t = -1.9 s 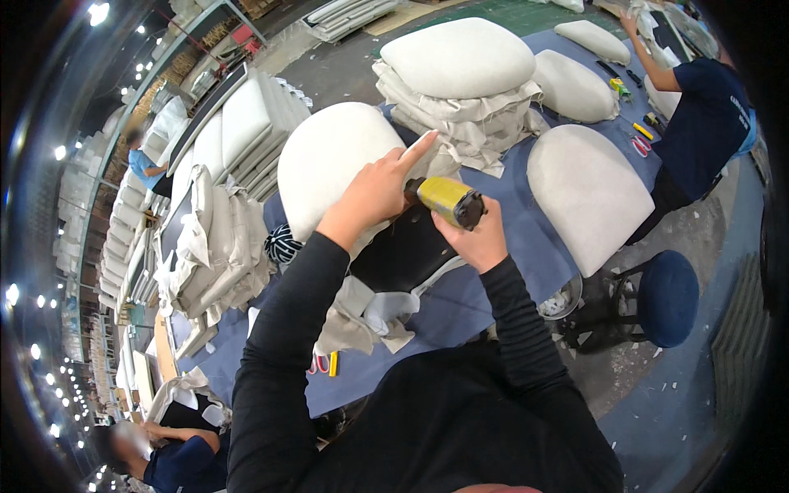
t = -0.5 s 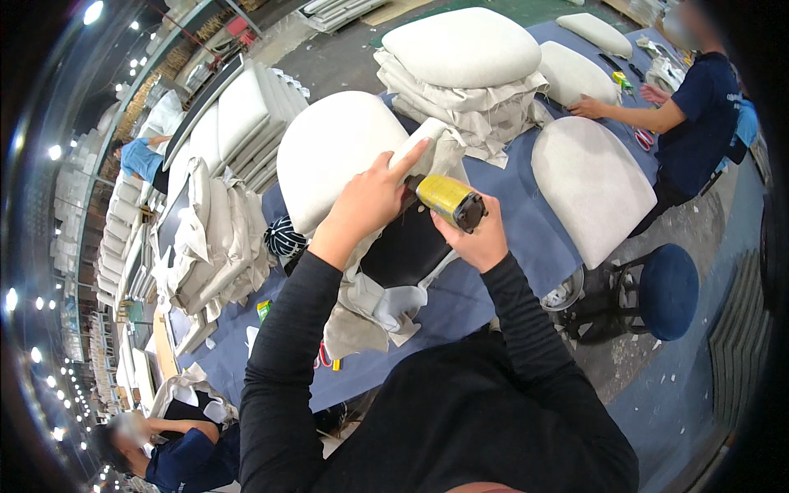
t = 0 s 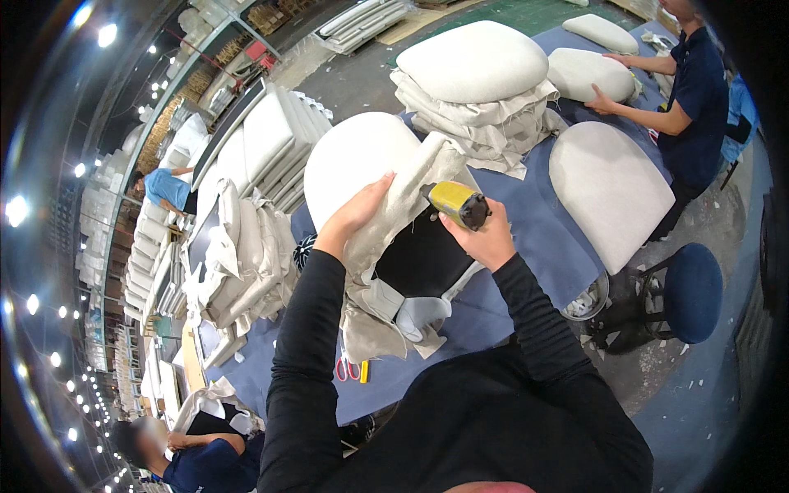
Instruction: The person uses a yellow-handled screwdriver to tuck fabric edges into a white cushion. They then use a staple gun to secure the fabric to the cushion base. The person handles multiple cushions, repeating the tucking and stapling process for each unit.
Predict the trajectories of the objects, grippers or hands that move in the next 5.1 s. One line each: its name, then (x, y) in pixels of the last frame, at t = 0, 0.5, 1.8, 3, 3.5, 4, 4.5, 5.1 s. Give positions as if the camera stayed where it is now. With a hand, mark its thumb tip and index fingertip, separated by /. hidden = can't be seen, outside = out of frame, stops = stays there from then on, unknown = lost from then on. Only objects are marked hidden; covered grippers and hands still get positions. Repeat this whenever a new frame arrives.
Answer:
yellow pneumatic staple gun: (457, 203) (452, 212) (434, 233) (417, 264) (405, 271) (440, 267) (537, 262) (537, 262)
white seat cushion with loose fabric edges: (404, 244) (406, 248) (406, 249) (399, 250) (396, 249) (404, 251) (408, 367) (441, 294)
left hand: (393, 175)/(392, 168) (405, 202)/(414, 160) (392, 225)/(399, 180) (381, 246)/(382, 202) (367, 262)/(381, 206) (364, 290)/(342, 243) (330, 399)/(314, 379) (366, 346)/(367, 339)
right hand: (445, 217)/(446, 191) (440, 225)/(438, 196) (428, 246)/(424, 212) (412, 274)/(407, 239) (404, 286)/(396, 249) (432, 284)/(430, 270) (509, 276)/(502, 271) (518, 295)/(522, 269)

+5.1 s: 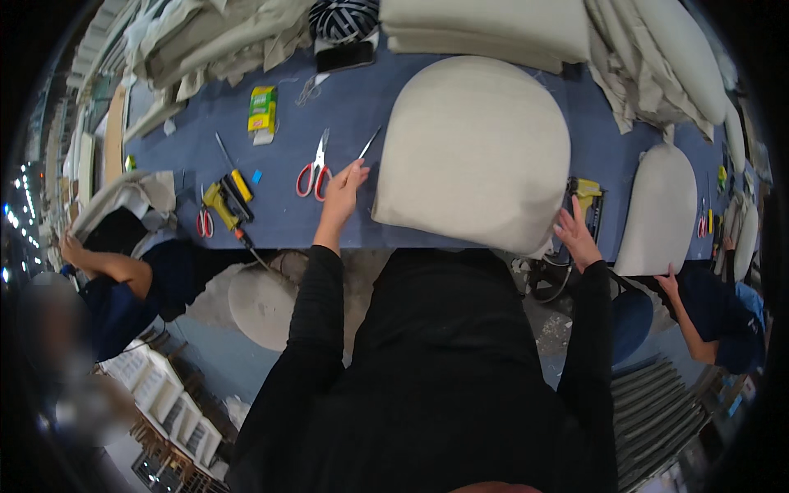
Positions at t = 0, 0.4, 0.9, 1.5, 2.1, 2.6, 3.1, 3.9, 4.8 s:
white seat cushion with loose fabric edges: (473, 154) (472, 158) (476, 157) (479, 154) (468, 161) (497, 208) (516, 221) (512, 239) (585, 185)
left hand: (356, 167)/(357, 157) (352, 208)/(365, 197) (402, 204)/(370, 190) (378, 130)/(368, 120) (372, 142)/(363, 149) (400, 162)/(409, 166) (443, 175)/(455, 185) (526, 249)/(566, 162) (469, 226)/(485, 147)
right hand: (557, 225)/(566, 200) (550, 231)/(564, 223) (546, 230)/(563, 221) (557, 204)/(564, 190) (549, 194)/(536, 195) (561, 264)/(550, 280) (560, 283)/(621, 267) (526, 234)/(580, 194) (488, 207)/(479, 173)

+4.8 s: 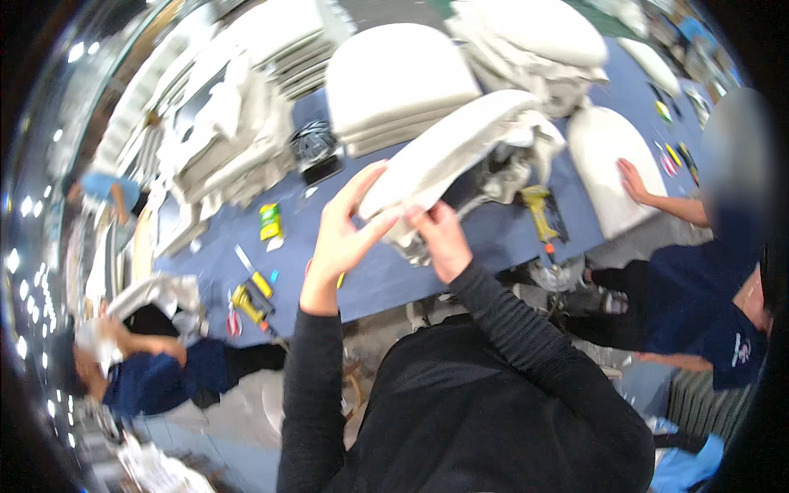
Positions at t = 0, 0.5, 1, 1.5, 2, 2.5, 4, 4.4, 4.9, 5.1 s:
white seat cushion with loose fabric edges: (459, 160) (467, 163) (448, 172) (410, 191) (374, 260) (348, 231) (403, 247) (403, 278) (313, 257) (346, 270)
white seat cushion with black base: (176, 228) (176, 228) (176, 228) (176, 228) (176, 228) (176, 228) (176, 228) (174, 215) (167, 217) (161, 216)
left hand: (390, 217)/(380, 169) (394, 207)/(376, 175) (403, 220)/(379, 172) (331, 228)/(318, 177) (285, 344)/(262, 308) (317, 276)/(290, 239) (187, 242)/(195, 241) (177, 230)/(186, 228) (157, 237)/(163, 234) (154, 253)/(160, 249)
right hand: (405, 207)/(399, 195) (397, 221)/(383, 220) (401, 237)/(402, 250) (462, 234)/(459, 230) (492, 224)/(495, 205) (532, 226)/(538, 203) (416, 130)/(418, 126) (436, 178)/(444, 153) (332, 210)/(348, 182) (388, 224)/(404, 188)

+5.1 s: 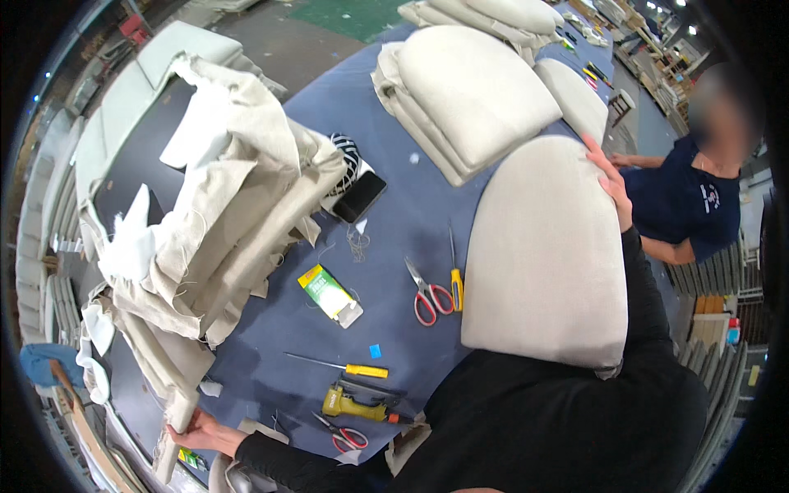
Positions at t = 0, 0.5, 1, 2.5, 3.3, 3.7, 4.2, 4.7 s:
white seat cushion with loose fabric edges: (546, 255) (566, 252) (591, 235) (560, 247) (552, 256) (562, 234) (562, 228) (569, 222)
white seat cushion with black base: (138, 367) (96, 406) (477, 32) (493, 68) stops
white upholstered seat cushion: (187, 361) (187, 361) (187, 361) (187, 361) (134, 378) (105, 443) hidden (519, 60)
left hand: (166, 426)/(166, 413) (224, 492)/(197, 459) (540, 74)/(523, 69) (204, 365)/(201, 358) (136, 387)/(131, 383) unknown
right hand: (606, 184)/(582, 154) (612, 216)/(605, 196) (622, 237)/(611, 200) (641, 220)/(631, 187) (626, 242)/(625, 212) (611, 218)/(601, 185) (596, 204)/(587, 179) (598, 211)/(590, 188)

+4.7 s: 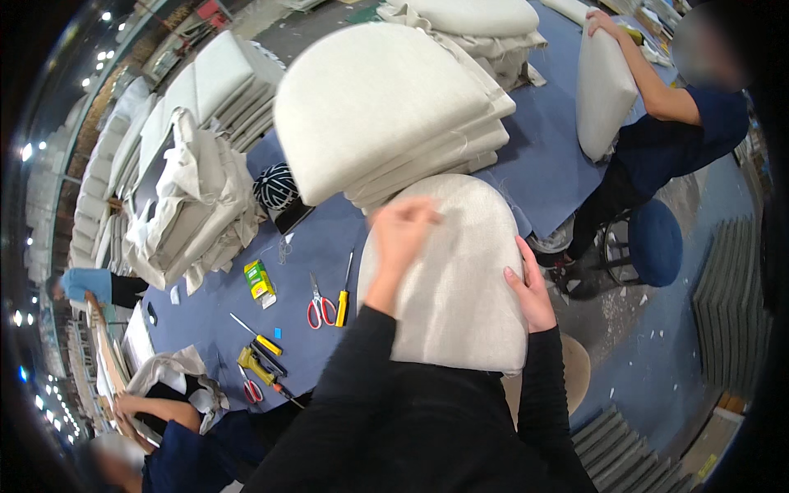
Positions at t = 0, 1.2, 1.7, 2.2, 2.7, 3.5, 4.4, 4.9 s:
white seat cushion with loose fabric edges: (454, 277) (440, 277) (411, 266) (375, 268) (370, 231) (402, 205) (369, 193) (414, 277)
left hand: (425, 203)/(433, 212) (397, 365)/(403, 325) (391, 311)/(390, 266) (376, 287)/(352, 243) (394, 237)/(347, 178) (401, 226)/(355, 169) (371, 209)/(330, 151) (405, 317)/(367, 260)
right hand: (504, 272)/(515, 239) (504, 286)/(503, 283) (513, 184)/(481, 189) (452, 198)/(429, 172) (440, 149)/(428, 145) (437, 178)/(405, 224) (390, 202)/(389, 212) (506, 175)/(496, 170)

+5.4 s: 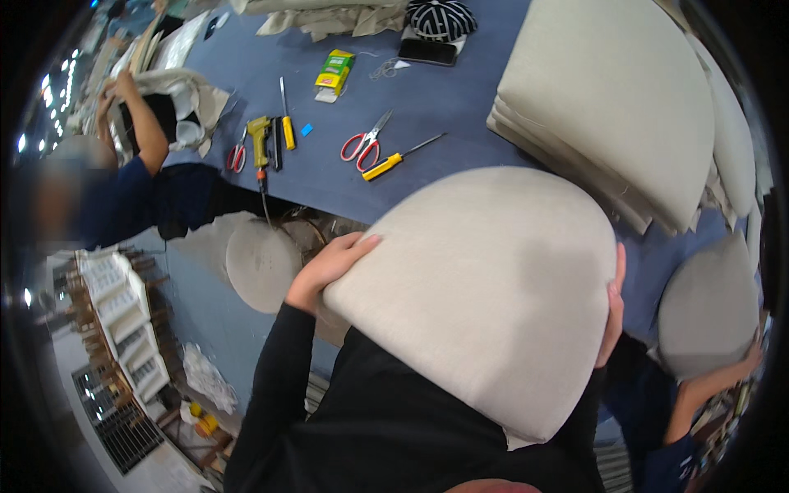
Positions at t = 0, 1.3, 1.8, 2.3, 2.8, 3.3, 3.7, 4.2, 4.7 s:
yellow pneumatic staple gun: hidden (549, 225) (549, 225) (558, 214) (525, 204) (319, 254) (303, 266) (327, 261) (295, 263)
white seat cushion with loose fabric edges: (483, 296) (405, 179) (374, 186) (332, 156) (341, 179) (337, 155) (328, 157) (329, 155) (343, 143)
left hand: (377, 237)/(378, 245) (304, 160)/(317, 168) (346, 153)/(391, 162) (273, 187)/(253, 109) (295, 204)/(261, 125) (247, 127)/(249, 112) (251, 119)/(263, 89) (286, 162)/(283, 100) (289, 176)/(291, 103)
right hand: (615, 286)/(616, 244) (496, 225)/(478, 215) (309, 232)/(381, 183) (537, 225)/(549, 214) (503, 192)/(515, 177) (323, 211)/(322, 171) (316, 216)/(316, 175) (334, 213)/(333, 169) (326, 205)/(318, 161)

